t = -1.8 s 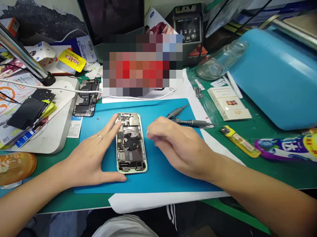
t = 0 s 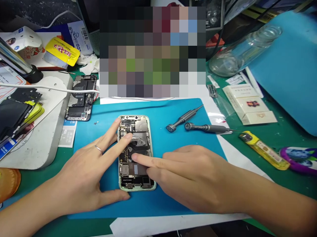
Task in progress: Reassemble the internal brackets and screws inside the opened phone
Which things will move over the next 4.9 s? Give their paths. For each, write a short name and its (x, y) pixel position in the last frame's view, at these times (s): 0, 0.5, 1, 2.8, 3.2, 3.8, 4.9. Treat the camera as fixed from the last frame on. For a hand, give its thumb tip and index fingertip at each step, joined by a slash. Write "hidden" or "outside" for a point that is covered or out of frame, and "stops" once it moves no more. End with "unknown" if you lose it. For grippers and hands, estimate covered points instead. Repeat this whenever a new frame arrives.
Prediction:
opened phone with exposed internals and pale frame: (137, 153) (137, 154) (140, 153) (140, 156) (140, 156) (135, 151) (127, 150)
gray precision screwdriver: hidden hidden (188, 167) hidden (179, 129) (186, 122) (172, 149)
left hand: (121, 186)/(130, 136) (122, 188)/(131, 137) (125, 183)/(128, 135) (125, 205)/(113, 214) (118, 186)/(105, 197) (117, 174)/(115, 152) (108, 168)/(118, 133)
right hand: (161, 172)/(159, 181) (157, 169)/(155, 177) (163, 154)/(155, 159) unknown

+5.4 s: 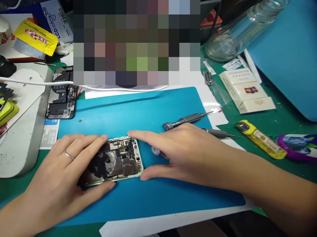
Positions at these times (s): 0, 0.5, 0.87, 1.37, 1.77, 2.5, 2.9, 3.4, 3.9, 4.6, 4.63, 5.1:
opened phone with exposed internals and pale frame: (110, 161) (111, 164) (110, 163) (110, 163) (109, 162) (109, 163) (110, 164) (110, 164) (111, 165) (113, 166) stops
gray precision screwdriver: (157, 151) (155, 154) (163, 148) (201, 123) (191, 118) (183, 119) hidden hidden hidden hidden hidden hidden
left hand: (106, 174)/(109, 137) (110, 174)/(110, 140) (109, 173)/(109, 141) (110, 173)/(110, 141) (110, 171)/(108, 139) (111, 173)/(107, 134) (110, 177)/(100, 129) (111, 178)/(107, 143) (109, 179)/(104, 158) (108, 178)/(105, 160) (108, 179)/(106, 160) (110, 186)/(106, 165)
right hand: (140, 172)/(129, 135) (138, 178)/(129, 140) (140, 175)/(132, 138) (180, 121)/(186, 124) (164, 120)/(153, 98) (164, 125)/(149, 102) (179, 125)/(154, 123) (142, 184)/(152, 163) (137, 175)/(146, 154) (137, 177)/(145, 156) (137, 176)/(146, 156) (142, 174)/(149, 158)

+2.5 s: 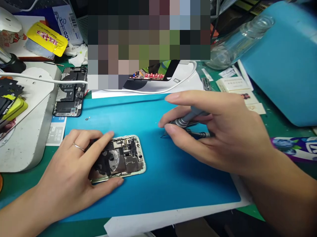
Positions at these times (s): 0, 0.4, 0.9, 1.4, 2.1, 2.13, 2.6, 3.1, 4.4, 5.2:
opened phone with exposed internals and pale frame: (115, 159) (116, 160) (116, 161) (117, 161) (119, 163) (119, 163) (119, 165) (119, 166) (122, 152) (122, 152)
left hand: (116, 170)/(114, 131) (116, 173)/(108, 126) (117, 174)/(114, 140) (115, 176)/(111, 155) (113, 174)/(112, 157) (113, 175)/(112, 157) (115, 182)/(112, 161) (113, 189)/(117, 158) (108, 167)/(99, 141) (109, 167)/(101, 144)
right hand: (169, 124)/(157, 102) (184, 123)/(164, 119) (149, 178)/(158, 159) (144, 171)/(151, 152) (143, 172)/(150, 153) (143, 172)/(150, 154) (148, 170)/(154, 155) (149, 166)/(157, 154) (148, 158)/(158, 146) (148, 197)/(155, 158)

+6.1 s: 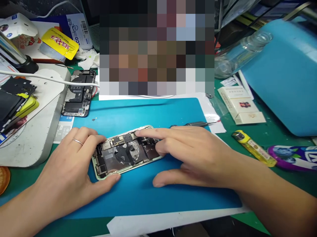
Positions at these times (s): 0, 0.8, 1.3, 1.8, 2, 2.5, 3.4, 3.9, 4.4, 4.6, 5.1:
left hand: (113, 165)/(107, 143) (113, 166)/(107, 143) (114, 167)/(107, 142) (113, 165)/(107, 142) (115, 167)/(106, 142) (115, 167)/(106, 142) (116, 168)/(107, 146) (117, 168)/(106, 147) (115, 167)/(106, 144) (116, 167)/(106, 145) (117, 168)/(106, 149)
right hand: (152, 184)/(160, 157) (148, 178)/(158, 160) (147, 176)/(156, 158) (147, 173)/(156, 157) (147, 168)/(158, 158) (144, 181)/(152, 167) (141, 183)/(154, 168) (145, 195)/(159, 180) (151, 168)/(159, 160) (150, 164)/(160, 157) (152, 171)/(144, 164)

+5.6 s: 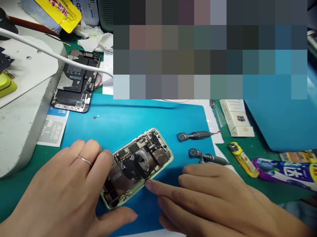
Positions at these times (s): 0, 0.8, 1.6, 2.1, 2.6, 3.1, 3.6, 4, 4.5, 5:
opened phone with exposed internals and pale frame: (135, 168) (127, 164) (128, 165) (130, 162) (130, 154) (131, 150) stops
gray precision screwdriver: hidden hidden hidden hidden hidden hidden (206, 132) hidden (249, 143) (230, 129)
left hand: (129, 203)/(108, 172) (132, 204)/(101, 168) (119, 208)/(105, 187) (125, 200)/(102, 193) (133, 197)/(100, 191) (129, 202)/(100, 199) (121, 201)/(98, 202) (129, 205)/(96, 199) (128, 201)/(98, 199) (124, 205)/(96, 211)
right hand: (165, 206)/(156, 202) (162, 181)/(169, 165) (162, 154)/(172, 150) (159, 146)/(164, 145) (158, 145)/(159, 142) (162, 141)/(146, 139) (201, 131)/(185, 131) unknown

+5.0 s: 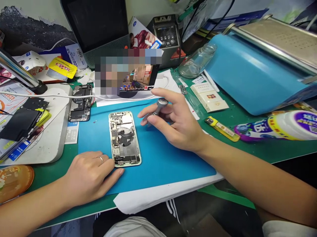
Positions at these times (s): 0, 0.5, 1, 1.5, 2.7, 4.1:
gray precision screwdriver: (157, 110) (160, 116) (162, 112) (160, 114) (163, 113) hidden
left hand: (121, 169)/(106, 177) (124, 183)/(125, 168) (129, 193)/(136, 163) (128, 202)/(141, 169) (128, 195)/(134, 172) (121, 165)/(114, 140)
right hand: (149, 119)/(149, 95) (149, 122)/(159, 111) (149, 122)/(157, 109) (148, 122)/(153, 110) (150, 121)/(154, 109) (144, 163)/(144, 152)

